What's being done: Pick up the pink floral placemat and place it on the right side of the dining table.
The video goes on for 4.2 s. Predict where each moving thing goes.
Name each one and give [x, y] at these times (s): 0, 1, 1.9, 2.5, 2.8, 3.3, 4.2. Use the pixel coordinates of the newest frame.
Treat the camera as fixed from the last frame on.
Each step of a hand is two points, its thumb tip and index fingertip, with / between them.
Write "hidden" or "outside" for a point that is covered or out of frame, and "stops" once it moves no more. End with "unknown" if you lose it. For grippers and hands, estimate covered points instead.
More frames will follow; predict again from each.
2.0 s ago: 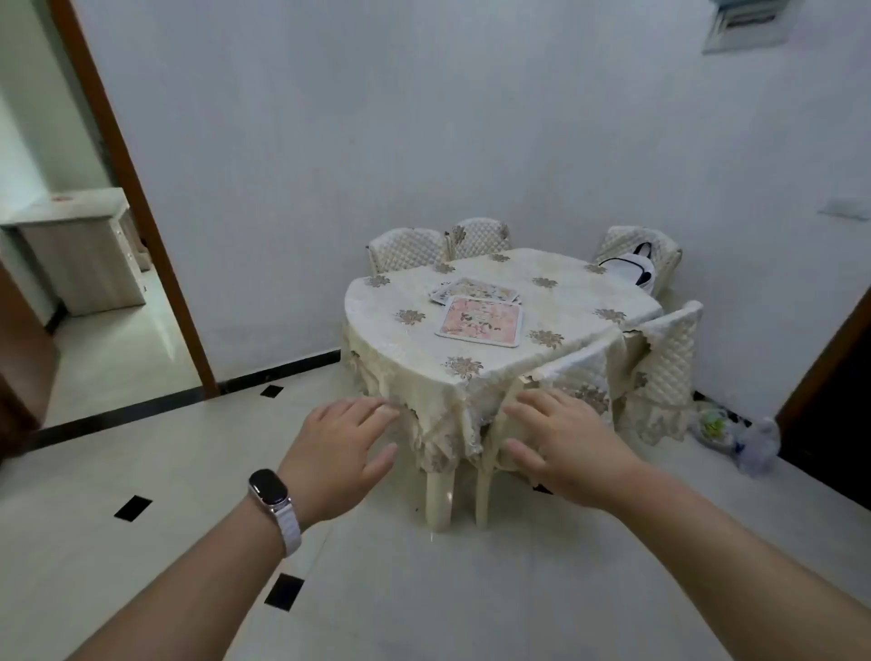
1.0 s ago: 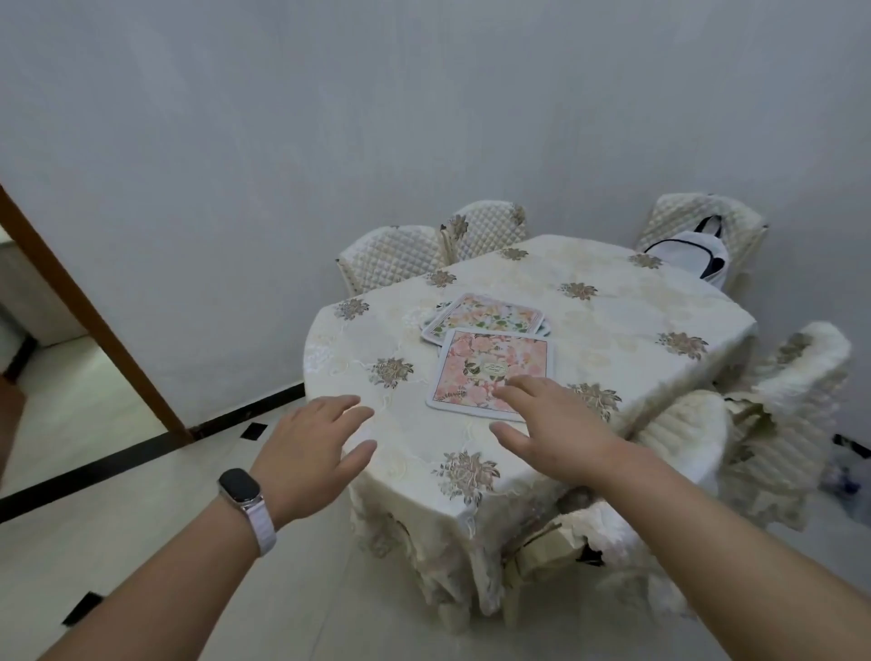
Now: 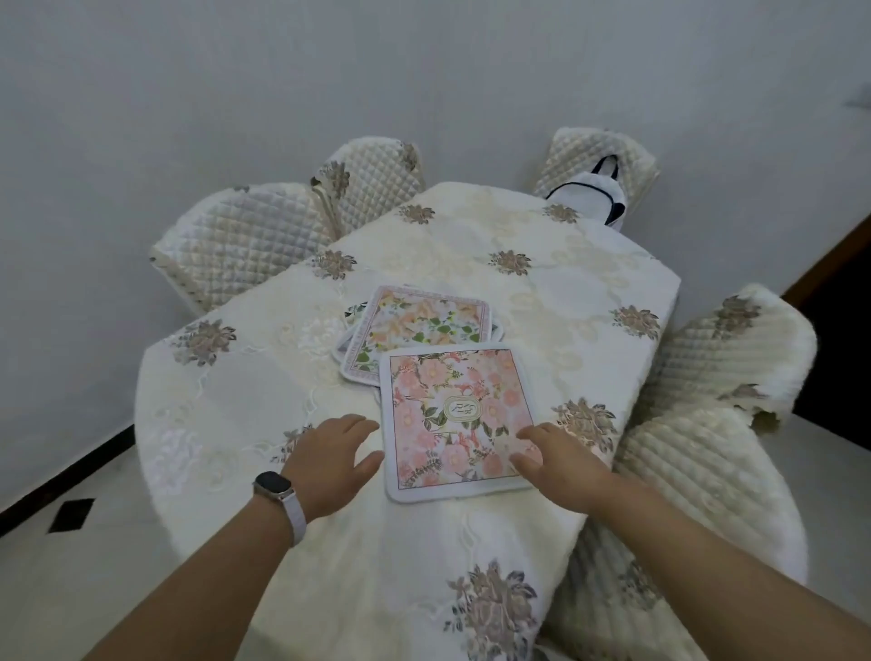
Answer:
pink floral placemat: [457, 416] [460, 413] [462, 445] [459, 478] [483, 474] [610, 487] outside
left hand: [378, 454]/[373, 427] [433, 366]/[432, 341] [418, 402]/[412, 399] [393, 458]/[407, 441] [405, 461]/[417, 442] [523, 468]/[536, 445] outside
right hand: [511, 455]/[517, 433] [512, 475]/[515, 479] [514, 489]/[526, 483] [526, 518]/[528, 498] [557, 508]/[562, 481] [709, 541]/[727, 503] outside

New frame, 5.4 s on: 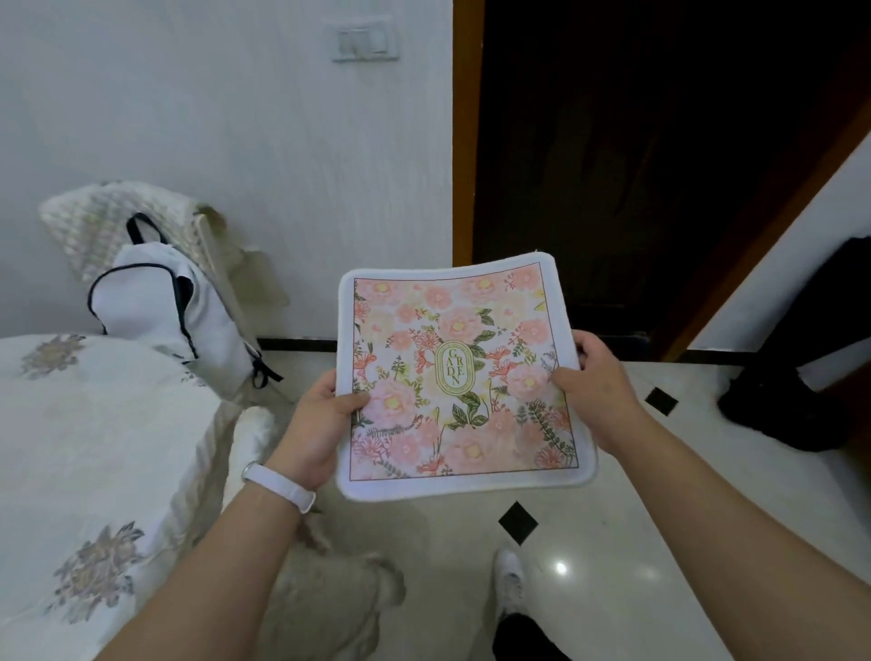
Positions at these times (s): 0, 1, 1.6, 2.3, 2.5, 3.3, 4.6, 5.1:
pink floral placemat: [459, 373] [327, 227] [183, 216] [91, 235] [65, 243] [30, 333] outside outside
left hand: [368, 399]/[375, 374] [271, 276]/[267, 253] [145, 280]/[139, 270] [89, 319]/[76, 319] [78, 336]/[62, 337] [74, 395]/[48, 398] [90, 393]/[88, 402] outside
right hand: [551, 371]/[552, 335] [387, 210]/[378, 183] [235, 188]/[224, 174] [126, 238]/[102, 228] [89, 251]/[65, 240] [51, 315]/[28, 320] outside [70, 328]/[54, 331]

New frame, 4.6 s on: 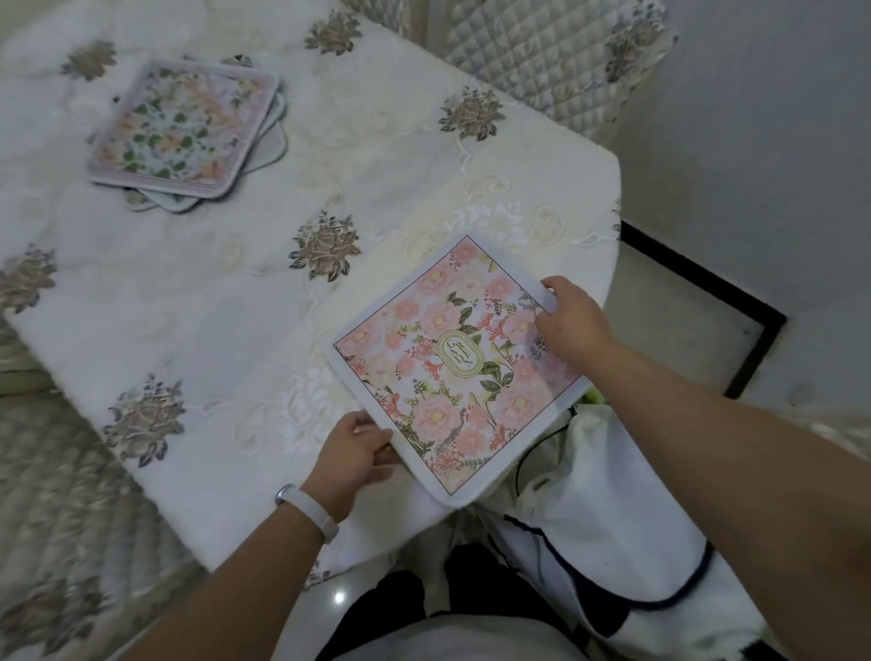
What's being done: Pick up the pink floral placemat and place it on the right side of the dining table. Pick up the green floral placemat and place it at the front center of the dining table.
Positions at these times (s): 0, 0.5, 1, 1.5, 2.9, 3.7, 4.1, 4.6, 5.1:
pink floral placemat: [460, 357] [460, 359] [466, 358] [466, 352] [470, 339] stops
left hand: [385, 431]/[382, 422] [354, 336]/[338, 303] [369, 347]/[365, 319] [366, 349]/[359, 318] outside outside outside outside outside
right hand: [545, 315]/[539, 291] [546, 417]/[562, 391] [534, 445]/[547, 406] [534, 432]/[547, 394] [141, 481]/[128, 431] outside outside outside outside

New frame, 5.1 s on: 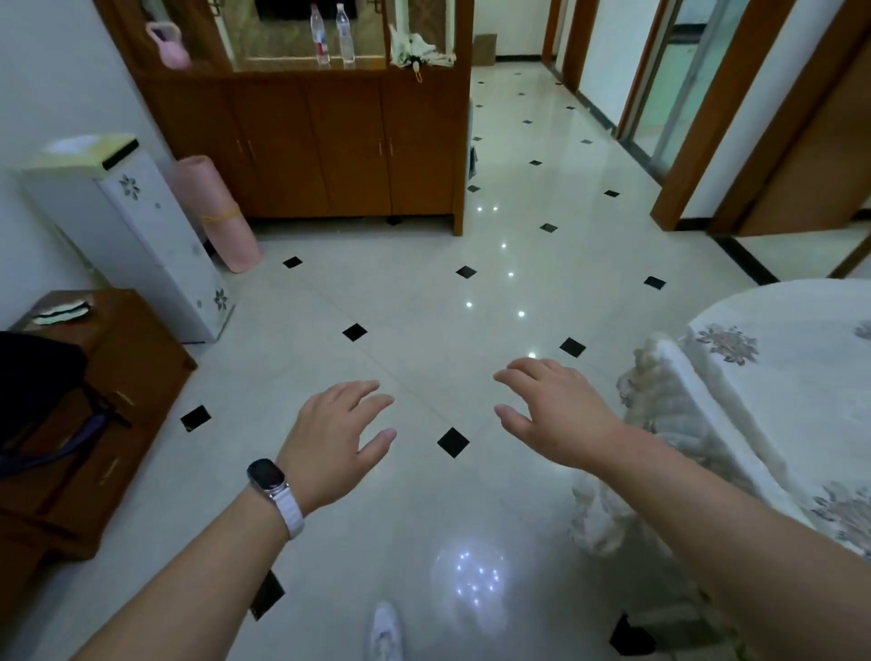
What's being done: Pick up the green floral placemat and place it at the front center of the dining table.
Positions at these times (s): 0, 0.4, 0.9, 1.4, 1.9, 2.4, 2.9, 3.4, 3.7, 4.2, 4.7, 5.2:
left hand: [390, 431]/[384, 409] [403, 307]/[407, 298] [484, 242]/[486, 238] [566, 172]/[570, 170] [617, 164]/[624, 169] [679, 164]/[691, 174] [780, 202]/[786, 215] outside outside outside outside outside
right hand: [499, 404]/[497, 374] [482, 293]/[491, 274] [546, 257]/[555, 249] [621, 189]/[630, 185] [666, 175]/[682, 178] [709, 188]/[729, 194] [812, 233]/[833, 245] outside outside outside outside outside

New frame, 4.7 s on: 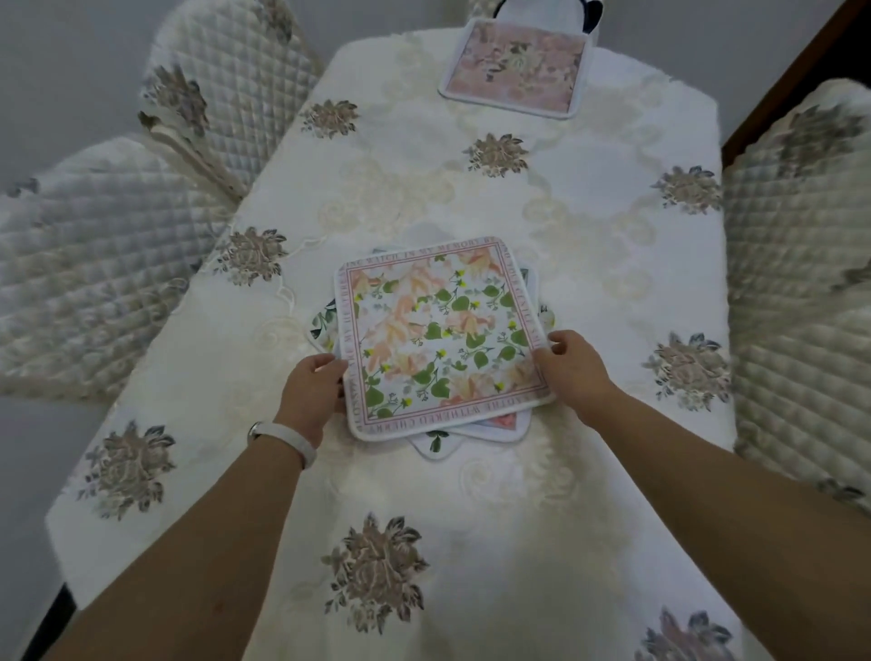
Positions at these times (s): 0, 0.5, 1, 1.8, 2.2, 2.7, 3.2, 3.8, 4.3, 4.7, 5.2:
green floral placemat: [438, 334] [440, 336] [464, 362] [616, 519] outside outside outside outside outside outside outside
left hand: [343, 362]/[339, 362] [373, 367]/[372, 346] [367, 397]/[368, 376] [478, 567]/[485, 517] outside outside outside outside outside outside outside
right hand: [537, 346]/[543, 341] [530, 350]/[527, 335] [588, 405]/[584, 389] outside outside outside outside outside outside outside outside

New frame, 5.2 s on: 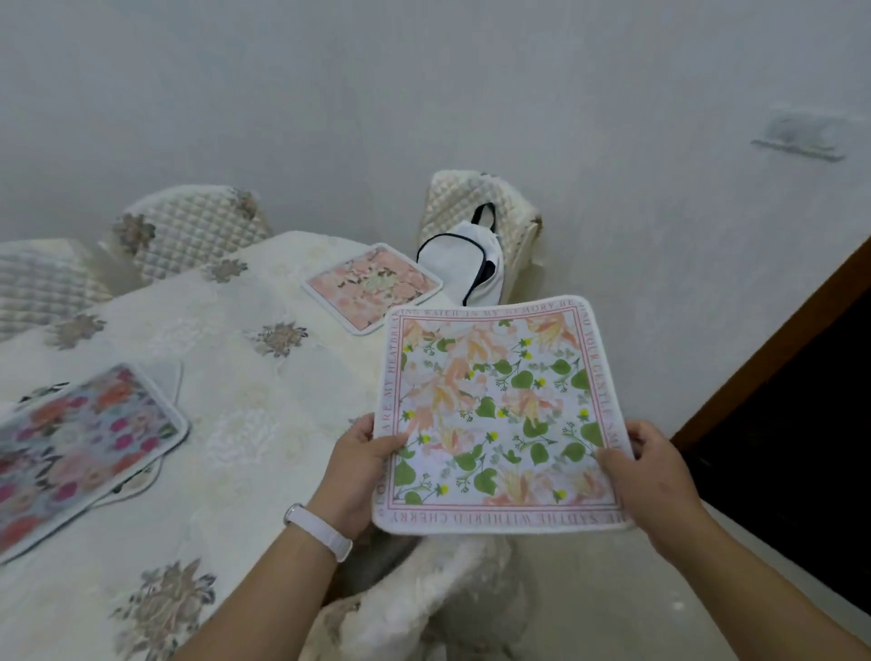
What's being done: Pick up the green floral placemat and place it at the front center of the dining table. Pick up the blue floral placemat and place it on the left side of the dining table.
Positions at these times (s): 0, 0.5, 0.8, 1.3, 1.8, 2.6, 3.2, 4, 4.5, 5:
green floral placemat: [493, 410] [373, 400] [343, 428] [339, 450] [344, 462] [345, 458] [338, 459] [320, 419] [320, 419] hidden
left hand: [406, 441]/[408, 422] [274, 443]/[273, 429] [260, 473]/[256, 462] [292, 469]/[286, 456] [294, 482]/[277, 476] [348, 521]/[287, 489] [339, 517]/[295, 498] outside unknown
right hand: [601, 449]/[603, 434] [431, 383]/[427, 376] [402, 389]/[399, 386] [408, 396]/[405, 393] [419, 407]/[411, 395] [430, 435]/[415, 404] [421, 422]/[410, 399] [237, 571]/[208, 571] outside unknown

